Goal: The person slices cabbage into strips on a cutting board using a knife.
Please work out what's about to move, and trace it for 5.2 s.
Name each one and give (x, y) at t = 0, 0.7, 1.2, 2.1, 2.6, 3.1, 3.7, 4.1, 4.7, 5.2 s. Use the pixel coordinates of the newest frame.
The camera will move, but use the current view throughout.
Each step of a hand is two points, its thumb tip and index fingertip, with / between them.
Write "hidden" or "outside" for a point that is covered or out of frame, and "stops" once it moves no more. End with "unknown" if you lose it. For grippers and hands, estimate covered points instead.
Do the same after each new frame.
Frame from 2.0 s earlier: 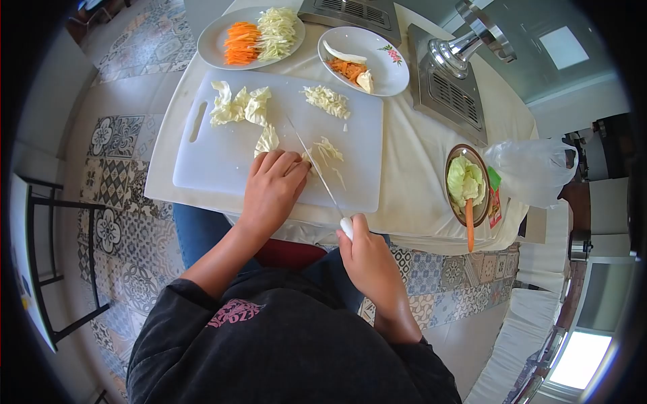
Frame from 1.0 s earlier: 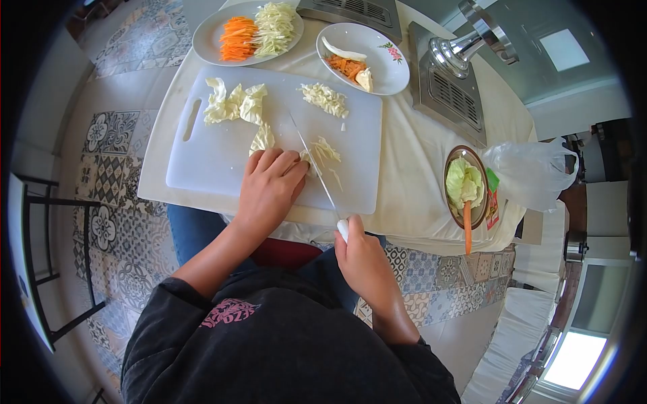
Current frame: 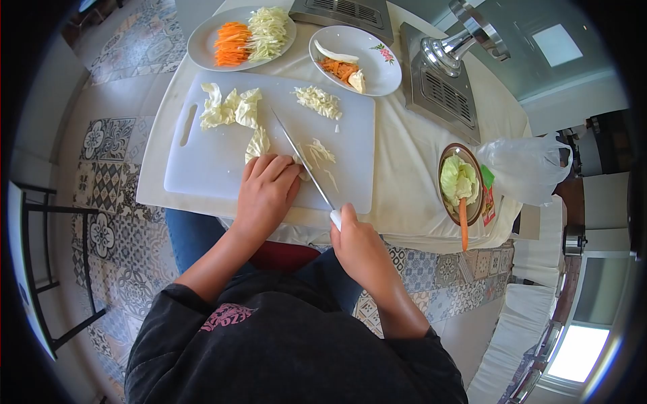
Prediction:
white-handled kitchen knife: (311, 175) (326, 186) (319, 191) (318, 187) (325, 194) (319, 186) (344, 215) (343, 211) (330, 193) (320, 194)
right hand: (332, 223)/(344, 219) (343, 235)/(356, 235) (338, 239)/(352, 235) (334, 241)/(348, 238) (342, 247)/(353, 242) (338, 236)/(352, 231) (370, 271)/(382, 265) (365, 263)/(377, 259) (349, 251)/(361, 249) (337, 250)/(349, 248)

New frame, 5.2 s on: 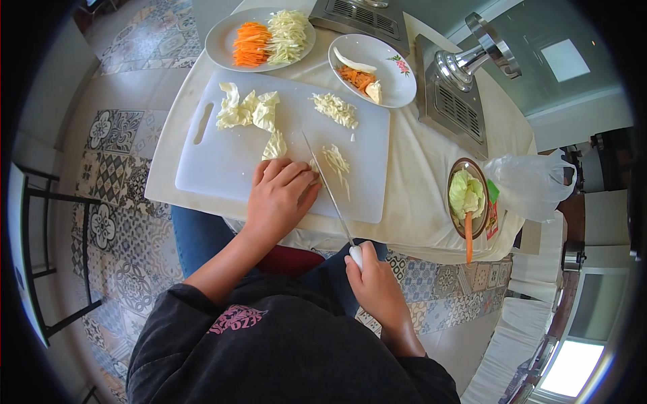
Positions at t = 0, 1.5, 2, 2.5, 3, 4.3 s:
white-handled kitchen knife: (334, 202) (334, 204) (324, 182) (353, 214) (347, 205) (344, 215)
right hand: (347, 258)/(359, 256) (345, 257)/(358, 254) (336, 231)/(349, 229) (363, 268)/(377, 266) (358, 259)/(370, 258) (359, 264)/(373, 262)

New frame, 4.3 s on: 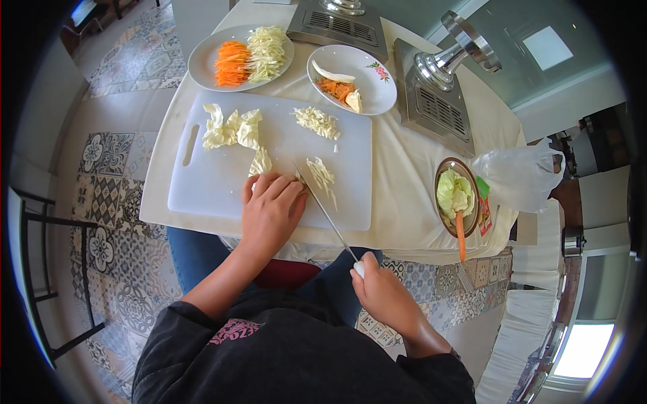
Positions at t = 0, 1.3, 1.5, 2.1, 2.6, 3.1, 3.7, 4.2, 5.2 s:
white-handled kitchen knife: (333, 225) (345, 238) (347, 239) (338, 209) (323, 215) (325, 221) (312, 197) (330, 228) (332, 216)
right hand: (351, 272)/(365, 269) (373, 293)/(387, 289) (375, 294)/(389, 290) (355, 262)/(368, 261) (341, 264)/(355, 263) (343, 270)/(356, 268) (329, 248)/(342, 245) (346, 276)/(360, 271) (348, 269)/(359, 268)

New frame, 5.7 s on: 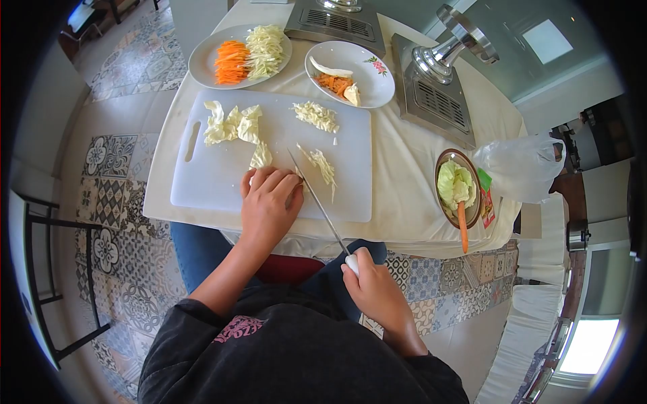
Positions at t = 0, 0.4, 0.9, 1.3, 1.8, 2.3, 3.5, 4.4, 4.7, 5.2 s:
white-handled kitchen knife: (323, 212) (324, 215) (332, 227) (316, 198) (330, 221) (335, 214) (320, 213) (314, 204) (335, 221) (326, 218)
right hand: (343, 266)/(356, 264) (341, 267)/(355, 265) (352, 280)/(366, 276) (333, 248)/(346, 245) (350, 272)/(363, 268) (355, 270)/(369, 268) (338, 267)/(350, 263) (332, 256)/(345, 253) (356, 273)/(369, 270) (345, 271)/(358, 270)

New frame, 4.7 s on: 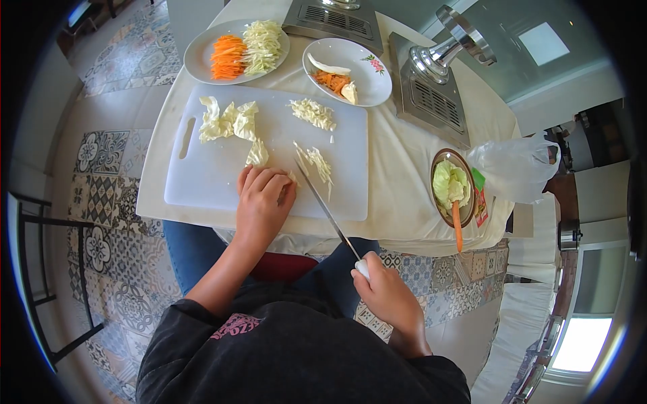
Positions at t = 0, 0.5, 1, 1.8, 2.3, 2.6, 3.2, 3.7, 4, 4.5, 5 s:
white-handled kitchen knife: (332, 220) (323, 217) (323, 229) (331, 215) (340, 200) (338, 205) (370, 246) (386, 239) (386, 241) (374, 249) (365, 251)
left hand: (289, 185)/(287, 183) (287, 185)/(286, 176) (289, 184)/(286, 178) (291, 178)/(291, 175) (311, 167)/(316, 159) (316, 168)/(320, 161) (310, 150)/(317, 141) (333, 188)/(341, 187) (328, 154)/(331, 151) (305, 177)/(334, 155) (307, 173)/(319, 158)
right hand: (353, 272)/(365, 269) (342, 270)/(354, 269) (343, 282)/(357, 279) (350, 256)/(362, 254) (353, 244)/(369, 237) (349, 246)/(363, 239) (386, 292)/(398, 282) (395, 286)/(405, 281) (396, 288)/(407, 282) (392, 296)/(403, 288) (382, 296)/(393, 288)

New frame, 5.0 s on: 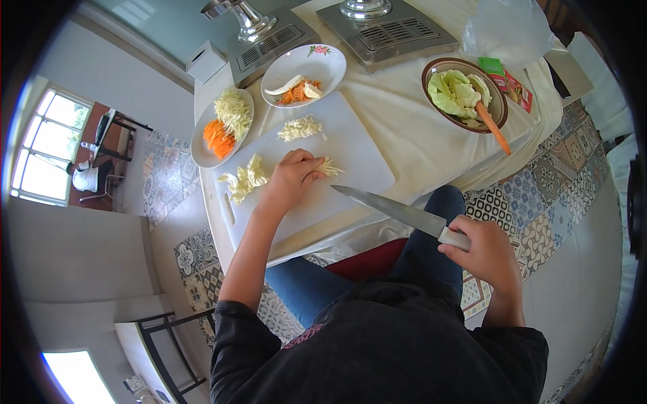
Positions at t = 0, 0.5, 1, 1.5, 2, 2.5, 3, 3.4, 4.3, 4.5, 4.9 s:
white-handled kitchen knife: (402, 213) (392, 179) (384, 172) (390, 170) (397, 172) (404, 166) (401, 170) (377, 173) (335, 192) stops
bunch of thin cabbage strips: (325, 168) (304, 150) (234, 104) stops
folded pale cabbage leaf: (276, 199) (276, 199) (276, 199) (276, 199) (276, 199) (276, 199) (276, 199) (276, 199) (300, 191) stops
left hand: (320, 177)/(321, 160) (302, 157)/(298, 150) (232, 106)/(226, 103) (226, 113)/(221, 107) (274, 145)/(273, 141) (303, 154)/(302, 150) (218, 121)/(217, 117) (267, 200)/(257, 201) (313, 202)/(303, 189) stops
right hand: (443, 249)/(453, 235) (429, 226)/(438, 213) (416, 216)/(425, 206) (422, 215)/(431, 204) (426, 215)/(436, 204) (432, 213)/(441, 205) (429, 217)/(437, 208) (411, 217)/(417, 205) (372, 228)/(371, 204) (366, 230)/(369, 212) (368, 232)/(380, 219)

